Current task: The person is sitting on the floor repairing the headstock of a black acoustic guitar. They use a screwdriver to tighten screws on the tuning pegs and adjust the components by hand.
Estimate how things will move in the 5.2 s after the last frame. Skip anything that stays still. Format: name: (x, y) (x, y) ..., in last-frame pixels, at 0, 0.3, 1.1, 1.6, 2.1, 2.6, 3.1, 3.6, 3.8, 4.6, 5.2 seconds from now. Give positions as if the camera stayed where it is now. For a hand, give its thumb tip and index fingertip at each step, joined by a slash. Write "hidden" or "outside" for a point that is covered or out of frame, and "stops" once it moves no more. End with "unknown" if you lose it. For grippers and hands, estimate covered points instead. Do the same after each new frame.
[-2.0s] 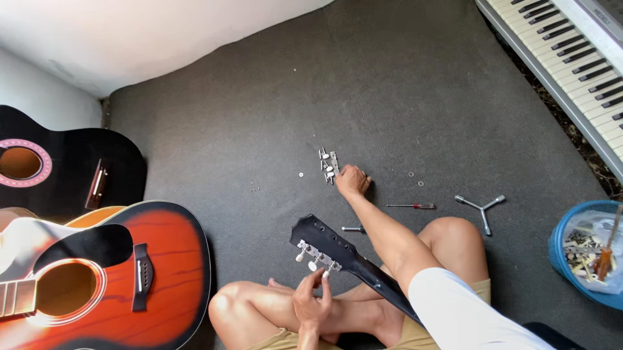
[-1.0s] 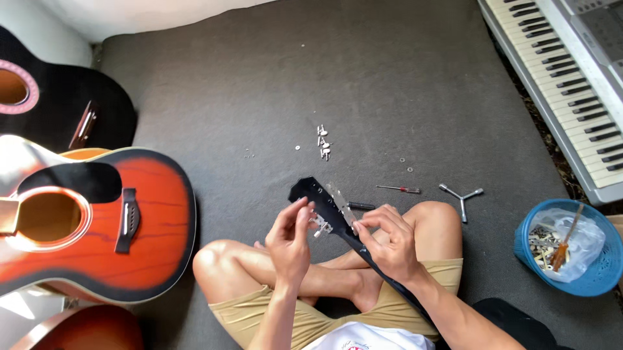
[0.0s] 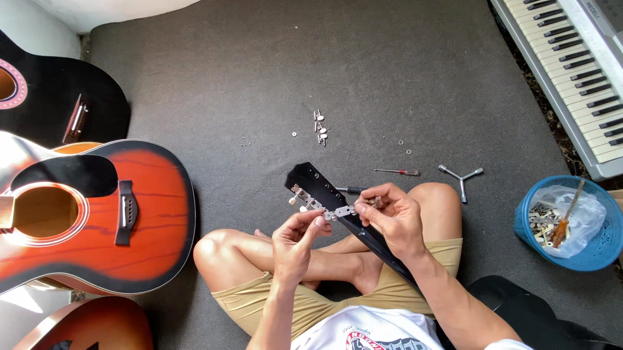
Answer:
metal tuner plate: (343, 211) (346, 211) (330, 236) (336, 243) (335, 253) (322, 243) (312, 243) (333, 193) (339, 195) (326, 188) (326, 182)
black acoustic guitar with bare headstock: (375, 241) (375, 241) (375, 241) (375, 241) (375, 241) (375, 241) (375, 241) (375, 241) (375, 241) (381, 230) (378, 193)
left hand: (320, 220)/(321, 210) (322, 224)/(324, 216) (323, 240)/(325, 233) (332, 244)/(334, 236) (334, 235)/(333, 221) (311, 230)/(313, 221) (283, 239)/(276, 229) (328, 222)/(327, 224) (320, 223)/(322, 222) (319, 181)/(294, 162) (315, 176)/(306, 165)
right hand: (358, 207)/(362, 196) (359, 204)/(365, 190) (333, 235)/(332, 234) (339, 240)/(339, 240) (340, 222)/(340, 226) (355, 167)/(356, 171) (344, 137)/(342, 142) (331, 193)/(325, 188) (337, 194)/(332, 185) (342, 163)/(340, 161) (389, 175)/(387, 173)

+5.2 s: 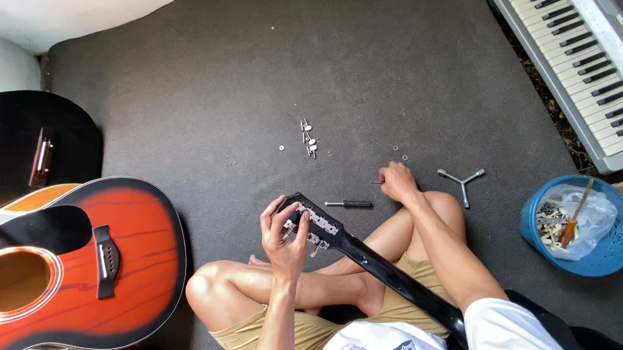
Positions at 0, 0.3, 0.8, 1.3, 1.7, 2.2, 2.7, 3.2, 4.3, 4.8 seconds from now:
metal tuner plate: (319, 220) (319, 220) (318, 221) (319, 225) (320, 235) stops
small red-handled screwdriver: (386, 182) (355, 160) hidden hidden hidden hidden hidden hidden hidden hidden
black acoustic guitar with bare headstock: (381, 268) (381, 268) (372, 266) (374, 278) (372, 284) (383, 288) (381, 287) (379, 285) (393, 289) (394, 282)
left hand: (307, 213)/(296, 203) (306, 213)/(295, 204) (305, 215)/(295, 204) (304, 214)/(304, 210) (303, 218)/(306, 216) (305, 217)/(308, 215) (306, 216)/(310, 215) (306, 217)/(309, 216) (303, 213)/(297, 208) (306, 215)/(301, 213)
right hand: (386, 184)/(384, 182) (353, 160)/(349, 157) (315, 152)/(319, 153) (312, 208)/(312, 204) (315, 212)/(314, 208) (331, 218)/(318, 212) (327, 215)/(312, 209) (327, 215)/(313, 209) (376, 208)/(375, 207) (342, 230)/(350, 231)

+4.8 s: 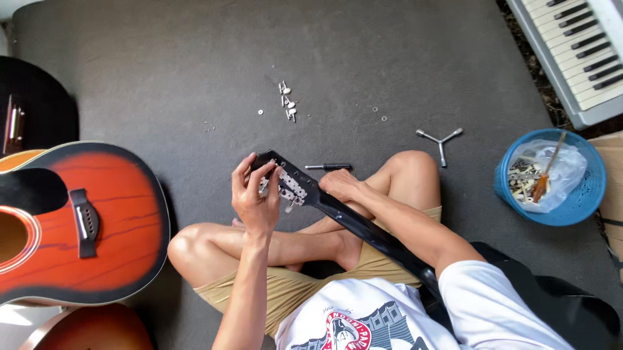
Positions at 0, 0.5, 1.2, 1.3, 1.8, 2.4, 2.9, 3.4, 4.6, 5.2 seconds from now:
metal tuner plate: (292, 184) (290, 187) (323, 246) (323, 246) (323, 246) (323, 246) (323, 246) (344, 236) (289, 177) (292, 178)
black acoustic guitar with bare headstock: (363, 228) (361, 231) (352, 234) (350, 236) (351, 247) (351, 247) (351, 247) (351, 247) (352, 254) (348, 254)
left hand: (276, 167)/(271, 164) (272, 169)/(282, 163) (281, 183)/(282, 181) (278, 189)/(278, 187) (269, 203)/(271, 204) (274, 209)/(276, 210) (282, 208)/(281, 208) (332, 253)/(344, 235) (275, 168)/(266, 161) (279, 169)/(256, 151)
right hand: (322, 192)/(330, 193) (317, 169)/(317, 168) (292, 177)/(291, 175) (295, 177)/(283, 164) (297, 206)/(278, 204) (299, 209)/(279, 210) (313, 213)/(286, 209) (362, 188)/(352, 176) (318, 172)/(304, 169) (285, 165)/(279, 167)

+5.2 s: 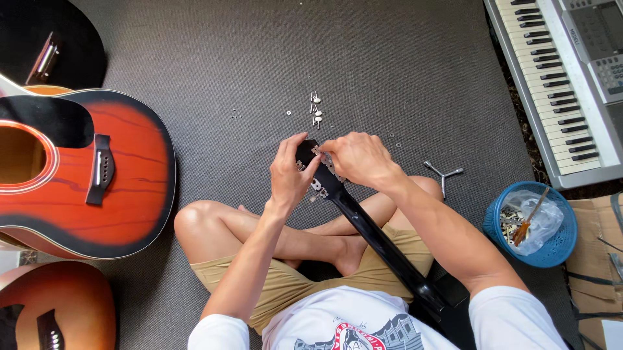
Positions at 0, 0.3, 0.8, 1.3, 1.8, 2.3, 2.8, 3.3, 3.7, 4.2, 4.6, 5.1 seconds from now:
left hand: (320, 156)/(306, 134) (321, 155)/(306, 134) (320, 156)/(305, 135) (319, 157)/(305, 135) (318, 159)/(305, 137) (318, 156)/(316, 152) (315, 154)/(314, 153) (310, 160)/(298, 138) stops
right hand: (333, 150)/(324, 153) (333, 149)/(322, 153) (329, 149)/(320, 156) (326, 150)/(319, 153) (328, 150)/(319, 151) (331, 148)/(323, 137) (351, 164)/(333, 147) (325, 158)/(327, 159) (330, 160)/(332, 157) (321, 163)/(329, 156) (329, 162)/(332, 156) (327, 159)/(334, 157)

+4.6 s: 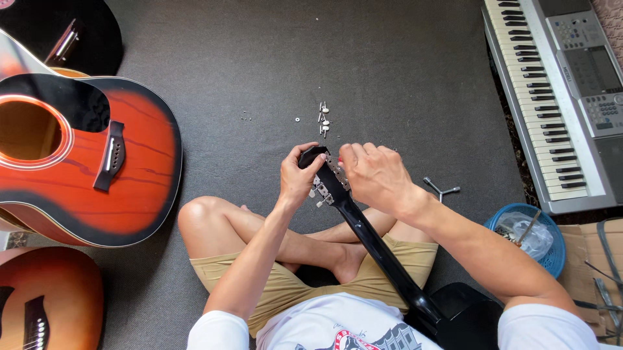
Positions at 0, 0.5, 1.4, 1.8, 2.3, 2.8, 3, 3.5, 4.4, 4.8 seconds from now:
small red-handled screwdriver: (341, 160) (340, 164) (335, 164) (409, 122) (428, 165) (431, 160) (430, 159) (426, 166) (403, 214) (407, 218)
left hand: (324, 155)/(317, 143) (324, 156)/(317, 143) (323, 158)/(316, 143) (291, 139)/(299, 143) (339, 139)/(338, 137) (344, 138)/(339, 136) (344, 138)/(335, 135) (274, 158)/(273, 160) (351, 216)/(351, 209) (351, 218)/(352, 213)
right hand: (349, 164)/(350, 159) (346, 161)/(352, 160) (337, 162)/(355, 164) (420, 133)/(428, 130) (422, 175)/(425, 181) (423, 169)/(429, 171) (423, 169)/(430, 166) (431, 169)/(427, 164) (412, 219)/(412, 214) (417, 222)/(416, 217)

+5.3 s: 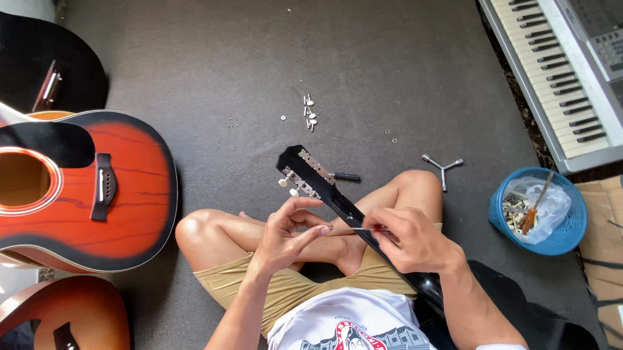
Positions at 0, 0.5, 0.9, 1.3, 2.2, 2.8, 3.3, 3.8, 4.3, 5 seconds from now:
small red-handled screwdriver: (370, 228) (353, 230) (352, 233) hidden hidden hidden hidden hidden (334, 195) (343, 196)
black acoustic guitar with bare headstock: (368, 231) (368, 231) (368, 231) (368, 231) (377, 243) stops
left hand: (327, 231)/(322, 206) (322, 223)/(321, 211) (327, 218)/(321, 206) (326, 203)/(329, 194) (329, 188)/(330, 180) (331, 186)/(326, 178) (331, 186)/(327, 178) (332, 185)/(329, 182) stops
right hand: (376, 230)/(369, 228) (360, 235)/(339, 218) (360, 237)/(333, 221) (365, 223)/(344, 205) (358, 201)/(338, 187) (353, 197)/(334, 188) (350, 197)/(333, 190) (347, 194)/(341, 184) (340, 199)/(339, 195) (344, 199)/(356, 195)

